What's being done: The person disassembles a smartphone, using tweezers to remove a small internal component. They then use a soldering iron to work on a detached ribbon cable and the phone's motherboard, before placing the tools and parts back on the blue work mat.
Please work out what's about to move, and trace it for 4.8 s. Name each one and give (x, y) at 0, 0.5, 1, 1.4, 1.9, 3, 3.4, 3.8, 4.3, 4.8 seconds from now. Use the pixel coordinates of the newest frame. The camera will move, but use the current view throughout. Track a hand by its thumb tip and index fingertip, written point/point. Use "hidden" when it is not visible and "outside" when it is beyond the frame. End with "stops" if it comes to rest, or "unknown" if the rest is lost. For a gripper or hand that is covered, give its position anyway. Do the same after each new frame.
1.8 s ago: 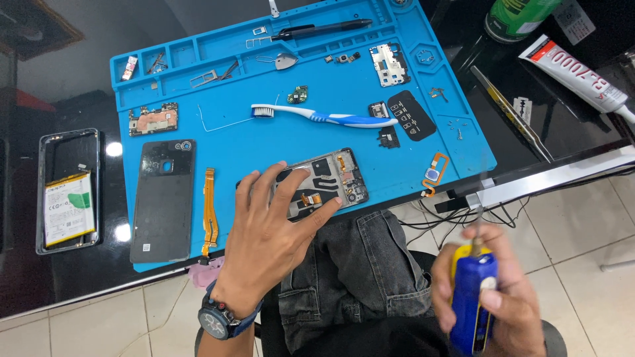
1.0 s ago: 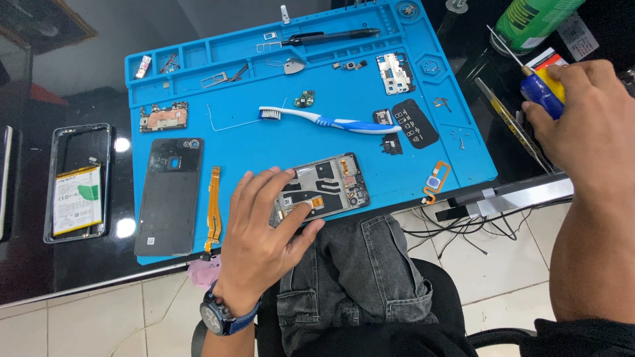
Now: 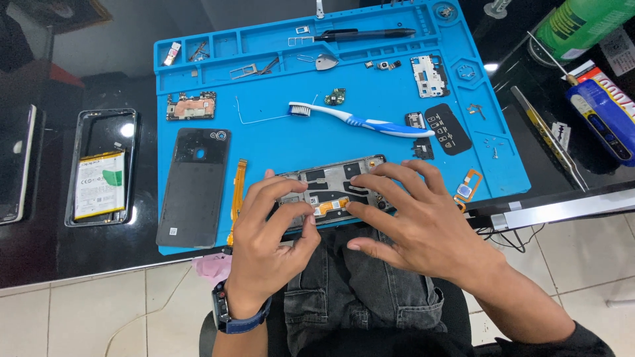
short orange fingerprint sensor cable: (466, 188) (466, 188) (466, 188) (466, 188) (466, 188) (471, 186) (500, 208) (339, 292) (211, 195) (109, 118)
left hand: (311, 213)/(313, 211) (287, 225)/(294, 215) (298, 223)/(302, 211) (301, 226)/(306, 214) (303, 225)/(314, 197) (265, 244)/(252, 226) (274, 295)/(275, 296) (321, 321)/(334, 264) (187, 276)/(202, 255) (118, 135)/(107, 131)
right hand: (347, 246)/(350, 207) (315, 248)/(319, 211) (309, 255)/(311, 214) (332, 260)/(331, 206) (310, 269)/(312, 212) (455, 215)/(462, 202) (519, 217)/(519, 213) (361, 322)/(358, 318) (402, 272)/(411, 244) (493, 163)/(511, 136)

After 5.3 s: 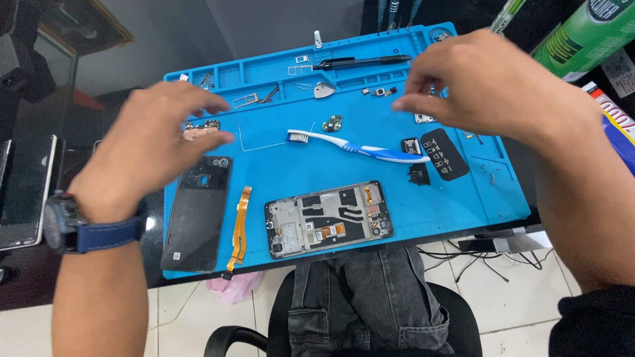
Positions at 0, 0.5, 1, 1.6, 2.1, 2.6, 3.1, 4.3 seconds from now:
blue and white toothbrush: (357, 148) (364, 88) (520, 64) (494, 74) stops
left hand: (228, 139)/(223, 109) (266, 148)/(261, 129) (274, 159)/(275, 149) (274, 158)/(271, 147) (272, 158)/(268, 143) (270, 155)/(270, 137) (271, 157)/(270, 139) (333, 131)/(340, 120)
right hand: (402, 104)/(416, 95) (390, 103)/(386, 91) (506, 65)/(534, 60) (451, 106)/(455, 87) (433, 94)/(430, 77) unknown

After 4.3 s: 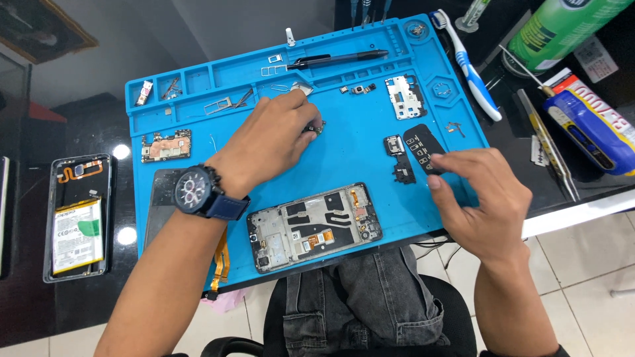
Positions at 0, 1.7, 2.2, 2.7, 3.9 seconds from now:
left hand: (312, 134)/(318, 123) (311, 133)/(328, 126) (317, 141)/(335, 120) (323, 147)/(340, 125) (351, 255)/(353, 239)
right hand: (432, 173)/(437, 163) (634, 216)/outside unknown

